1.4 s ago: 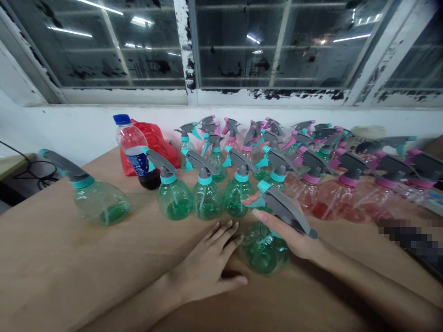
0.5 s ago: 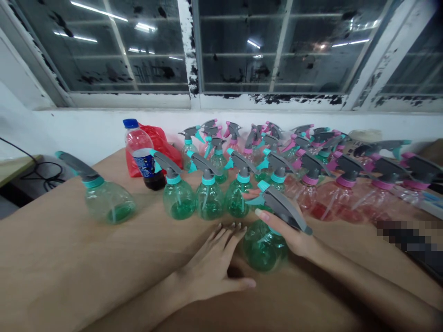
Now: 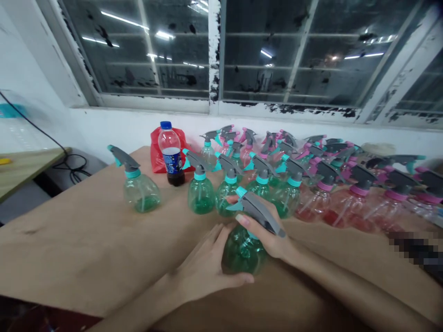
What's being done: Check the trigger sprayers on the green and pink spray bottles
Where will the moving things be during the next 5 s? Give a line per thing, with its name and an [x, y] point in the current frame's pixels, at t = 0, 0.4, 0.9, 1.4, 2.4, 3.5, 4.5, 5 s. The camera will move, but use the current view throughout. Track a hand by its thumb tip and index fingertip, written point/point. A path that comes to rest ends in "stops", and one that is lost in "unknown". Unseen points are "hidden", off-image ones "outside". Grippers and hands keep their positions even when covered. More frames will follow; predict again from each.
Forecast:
green spray bottle with grey and teal trigger: [246, 242] [193, 258] [146, 258] [161, 209] [169, 189] stops
green spray bottle with grey and teal trigger: [201, 188] [201, 188] [201, 188] [200, 192] [215, 238] hidden [283, 234] [284, 235]
left hand: [253, 280]/[241, 220] [207, 289]/[193, 237] [154, 276]/[141, 240] [163, 217]/[150, 195] [218, 280]/[196, 221] [279, 288]/[263, 226] [274, 278]/[258, 228] [273, 277]/[259, 228]
right hand: [237, 220]/[229, 204] [168, 240]/[170, 220] [141, 269]/[147, 220] [188, 168]/[199, 162] [206, 213]/[219, 209] unknown

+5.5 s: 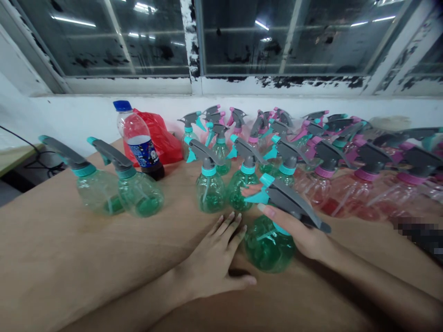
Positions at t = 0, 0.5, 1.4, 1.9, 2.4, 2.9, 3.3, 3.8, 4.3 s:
right hand: [261, 209]/[249, 194] [260, 209]/[248, 192] [261, 208]/[252, 202] [260, 208]/[251, 191] [260, 208]/[249, 195] [265, 207]/[262, 218] [260, 209]/[250, 194] [262, 210]/[251, 193] [262, 209]/[257, 209]

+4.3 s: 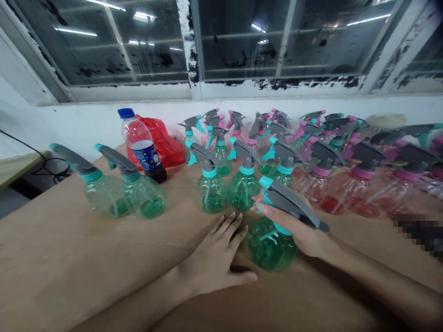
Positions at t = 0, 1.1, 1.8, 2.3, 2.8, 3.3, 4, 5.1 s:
green spray bottle with grey and teal trigger: [274, 236] [202, 255] [176, 215] [179, 193] [177, 190] stops
green spray bottle with grey and teal trigger: [211, 187] [211, 187] [211, 187] [207, 190] [217, 219] [264, 244] [277, 244] [276, 244]
left hand: [260, 282]/[248, 227] [216, 293]/[199, 233] [178, 232]/[160, 207] [181, 206]/[163, 192] [208, 259]/[186, 217] [280, 291]/[253, 237] [263, 294]/[251, 219] [260, 283]/[246, 224]
right hand: [261, 207]/[256, 207] [177, 228]/[178, 224] [174, 182]/[189, 159] [197, 163]/[212, 159] [206, 187]/[223, 188] [264, 251]/[259, 202] [263, 213]/[259, 213] [263, 218]/[250, 198]

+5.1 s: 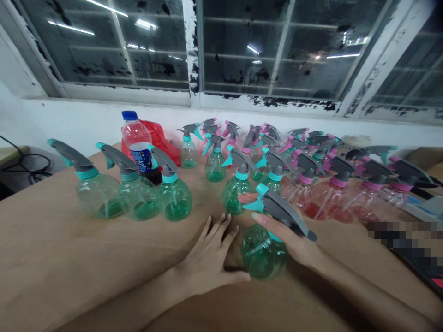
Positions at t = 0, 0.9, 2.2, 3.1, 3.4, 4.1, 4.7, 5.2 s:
right hand: [256, 217]/[246, 199] [255, 216]/[246, 206] [255, 216]/[249, 211] [258, 214]/[254, 215] [255, 215]/[249, 206] [255, 216]/[251, 207] [256, 219]/[249, 207] [259, 250]/[262, 200]

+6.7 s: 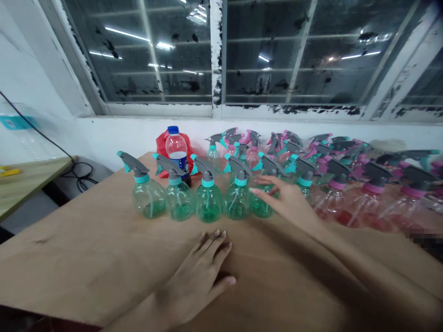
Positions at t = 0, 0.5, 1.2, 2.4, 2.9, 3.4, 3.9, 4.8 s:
green spray bottle with grey and teal trigger: [263, 194] [266, 192] [292, 237] [321, 242] [315, 235] [314, 234] [316, 237] [318, 236]
left hand: [237, 281]/[233, 247] [249, 265]/[250, 248] [300, 268]/[277, 220] [286, 276]/[273, 225] [288, 275]/[278, 227] [288, 275]/[276, 232] stops
right hand: [254, 190]/[257, 181] [265, 191]/[274, 179] [299, 246]/[308, 224] [312, 213]/[303, 212] [303, 210]/[291, 197] [303, 211]/[292, 201] [306, 214]/[293, 203] [309, 216]/[301, 213]

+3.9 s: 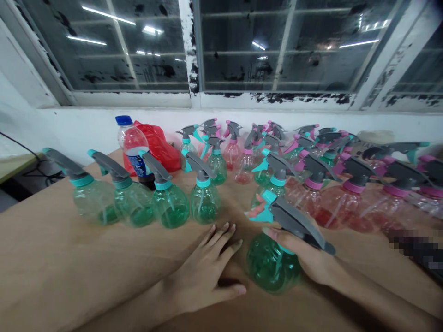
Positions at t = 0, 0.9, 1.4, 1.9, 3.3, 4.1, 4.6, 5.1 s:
right hand: [265, 229]/[253, 214] [268, 230]/[260, 226] [267, 232]/[254, 217] [268, 229]/[259, 222] [267, 222]/[262, 223] [269, 225]/[264, 227] [268, 224]/[258, 219] [264, 246]/[265, 208]

